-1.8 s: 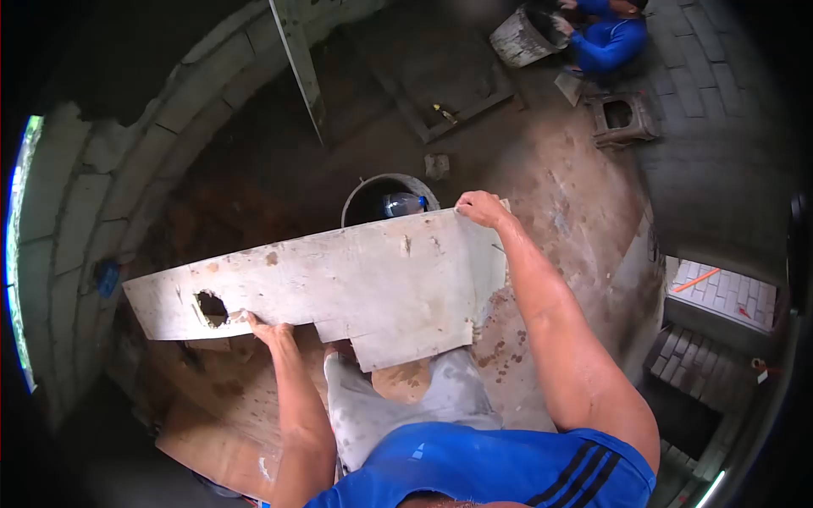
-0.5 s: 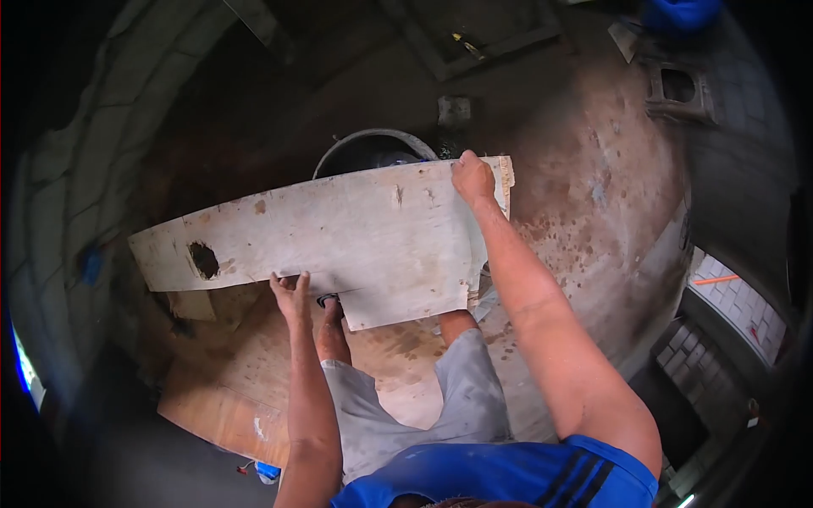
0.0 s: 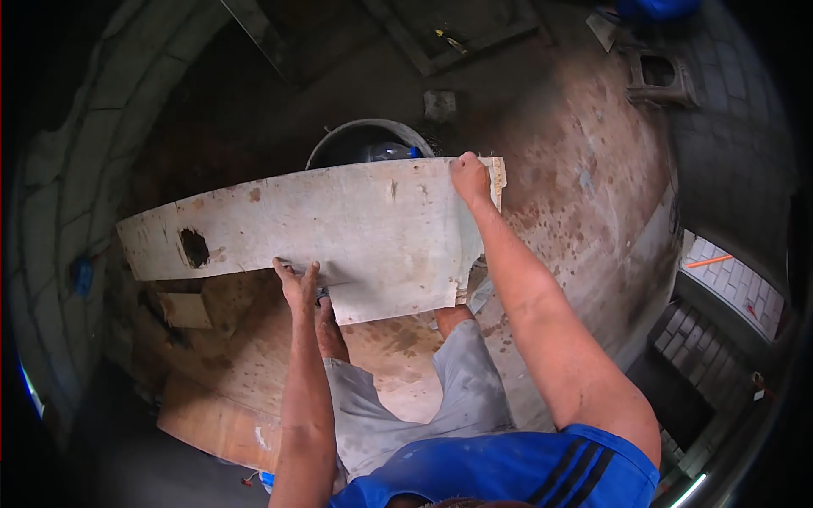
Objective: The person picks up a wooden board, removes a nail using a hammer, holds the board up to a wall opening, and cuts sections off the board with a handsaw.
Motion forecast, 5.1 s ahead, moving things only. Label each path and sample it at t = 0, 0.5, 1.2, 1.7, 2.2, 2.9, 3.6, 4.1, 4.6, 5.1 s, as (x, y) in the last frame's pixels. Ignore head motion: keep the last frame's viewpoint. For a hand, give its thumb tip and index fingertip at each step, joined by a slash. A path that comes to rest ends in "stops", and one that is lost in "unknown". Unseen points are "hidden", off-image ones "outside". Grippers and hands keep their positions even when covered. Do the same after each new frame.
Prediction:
pale notched plywood board with a hole: (328, 226) (329, 223) (329, 202) (316, 205) (337, 197) (337, 197) (337, 197) (337, 197) (348, 188) (344, 220)
handsaw with blue handle: hidden hidden hidden (123, 307) (143, 292) (162, 280) (126, 329) (154, 443) (608, 261) (538, 261)
left hand: (315, 261)/(274, 257) (322, 263)/(271, 250) (335, 256)/(283, 242) (300, 315)/(251, 301) (223, 384)/(220, 382) (208, 273)/(208, 272) (162, 344)/(161, 347) (240, 394)/(238, 380) (347, 168)/(321, 136) (393, 185)/(371, 145)
right hand: (450, 159)/(458, 163) (446, 161)/(451, 168) (426, 199)/(441, 178) (426, 202)/(435, 183) (391, 213)/(411, 188) (352, 409)/(362, 403) (263, 373)/(269, 359) (272, 424)/(264, 404) (541, 258)/(548, 261) (491, 270)/(495, 274)

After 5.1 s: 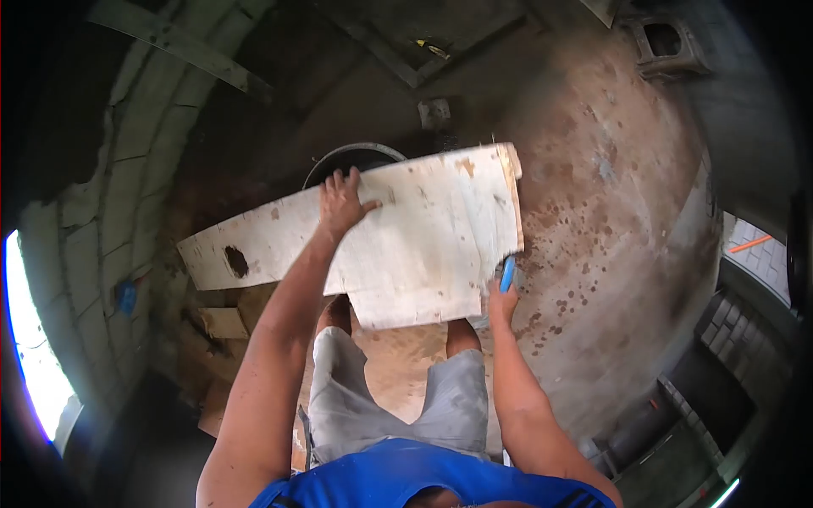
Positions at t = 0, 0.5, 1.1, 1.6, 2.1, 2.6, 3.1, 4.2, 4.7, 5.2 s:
handsaw with blue handle: (509, 268) (533, 205) (530, 140) (459, 134) (432, 92) (431, 102) (427, 102) (407, 98) (418, 110) (431, 109)
left hand: (376, 199)/(351, 163) (421, 168)/(409, 140) (411, 138)/(404, 138) (417, 138)/(407, 144) (416, 137)/(405, 143) (418, 136)/(407, 143) (414, 136)/(406, 141) (415, 135)/(406, 141) (411, 135)/(403, 137) (415, 138)/(407, 144)
right hand: (490, 275)/(495, 278) (492, 249)/(500, 254) (527, 247)/(536, 237) (501, 272)/(509, 248) (468, 191)/(473, 175) (471, 223)/(478, 206) (479, 231)/(488, 214) (461, 211)/(469, 196) (447, 181)/(457, 167) (471, 208)/(472, 197)

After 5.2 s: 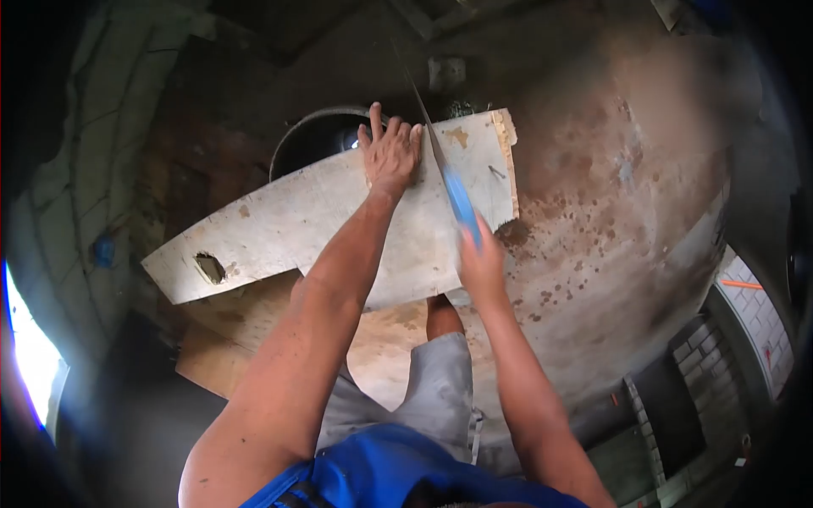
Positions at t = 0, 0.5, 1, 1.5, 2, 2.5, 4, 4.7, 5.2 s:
pale notched plywood board with a hole: (333, 215) (334, 213) (329, 215) (335, 209) (334, 207) (335, 210) (332, 210) (307, 204) (296, 237)
handsaw with blue handle: (440, 159) (432, 142) (436, 148) (461, 182) (437, 146) (441, 163) (477, 261) (526, 336) (514, 416)
left hand: (419, 126)/(408, 129) (419, 127)/(408, 127) (423, 131)/(408, 103) (419, 122)/(399, 96) (414, 129)/(393, 102) (414, 130)/(394, 103) (435, 149)/(425, 120) (313, 269)/(308, 272) (346, 302)/(328, 295)
right hand: (472, 241)/(476, 222) (457, 217)/(462, 200) (459, 214)/(465, 197) (473, 246)/(484, 223) (474, 220)/(478, 203) (477, 238)/(483, 218) (489, 346)/(501, 322) (553, 411)/(558, 397) (543, 485)/(548, 472)

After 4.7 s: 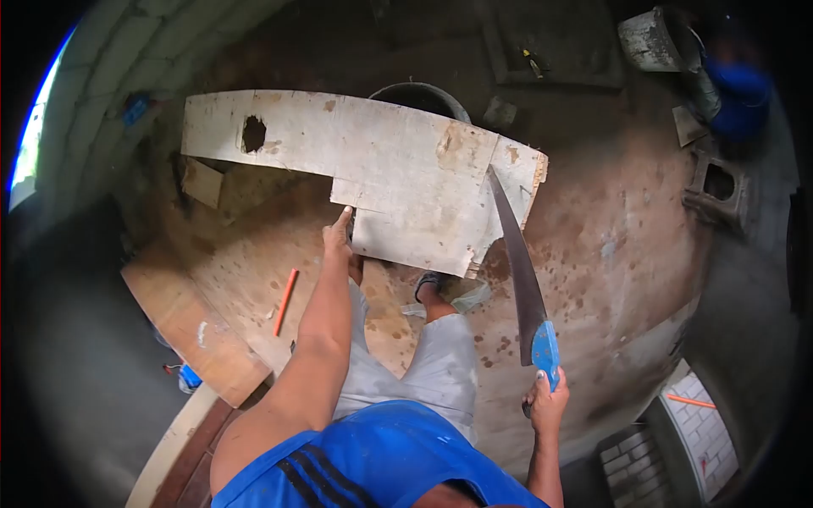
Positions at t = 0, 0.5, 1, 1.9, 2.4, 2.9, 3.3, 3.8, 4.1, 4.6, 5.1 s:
pale notched plywood board with a hole: (368, 150) (349, 166) (356, 153) (344, 159) (334, 157) (324, 159) (328, 162) stops
handsaw with blue handle: (527, 292) (527, 329) (575, 243) (557, 177) (330, 244) (343, 233) (356, 247) (364, 239) (336, 211) (359, 209) (350, 228)
left hand: (346, 202)/(334, 210) (367, 238)/(349, 230) (382, 227)/(363, 225) (370, 227)/(353, 223) (366, 232)/(355, 229) (364, 233)/(358, 236) (361, 233)/(357, 238) (356, 230)/(357, 239) (360, 233)/(362, 242) (357, 232)/(358, 240) (322, 212)/(331, 217)
right hand: (542, 369)/(544, 361) (552, 409)/(552, 402) (601, 316)/(608, 311) (639, 333)/(655, 320) (393, 270)/(382, 241) (388, 256)/(381, 234) (396, 270)/(392, 251) (398, 263)/(395, 243) (358, 220)/(365, 207) (381, 225)/(386, 210) (375, 246)/(388, 229)

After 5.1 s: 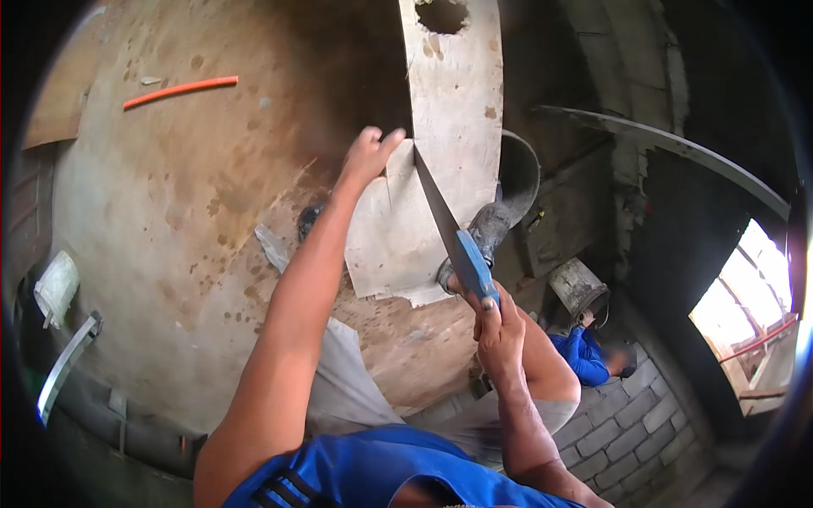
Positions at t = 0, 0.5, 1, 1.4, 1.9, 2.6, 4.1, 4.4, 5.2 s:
handsaw with blue handle: (451, 232) (455, 235) (435, 195) (438, 176) (433, 200) (439, 205) (475, 290) (453, 258) (437, 224)
left hand: (396, 138)/(377, 139) (427, 127)/(404, 135) (431, 130)/(409, 134) (425, 130)/(404, 139) (429, 128)/(408, 141) (433, 133)/(413, 142) (424, 133)/(402, 138) (426, 134)/(401, 142) (430, 152)/(402, 137)
right hand: (485, 299)/(484, 285) (480, 298)/(484, 281) (450, 240)/(455, 226) (454, 211)/(459, 204) (452, 248)/(456, 235) (454, 248)/(458, 233) (498, 352)/(503, 328) (471, 318)/(473, 303) (452, 255)/(459, 243)

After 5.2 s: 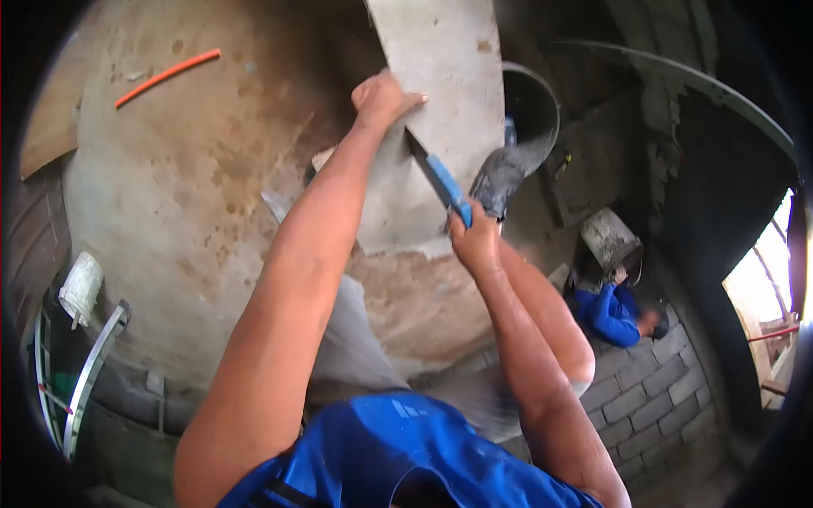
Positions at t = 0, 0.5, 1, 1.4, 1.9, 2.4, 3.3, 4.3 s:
handsaw with blue handle: (431, 168) (466, 250) (445, 201) (432, 158) (430, 186) (438, 177) (432, 179) (443, 209)
left hand: (419, 89)/(387, 77) (423, 102)/(390, 79) (428, 102)/(393, 76) (426, 100)/(391, 74) (428, 109)/(390, 85) (422, 104)/(369, 78) (419, 118)/(358, 95) (413, 115)/(395, 98)
right hand: (451, 202)/(459, 189) (489, 313)/(494, 284) (471, 265)/(478, 242) (445, 188)/(452, 178) (450, 236)/(455, 222) (453, 208)/(461, 193) (444, 199)/(450, 195) (459, 255)/(462, 238)

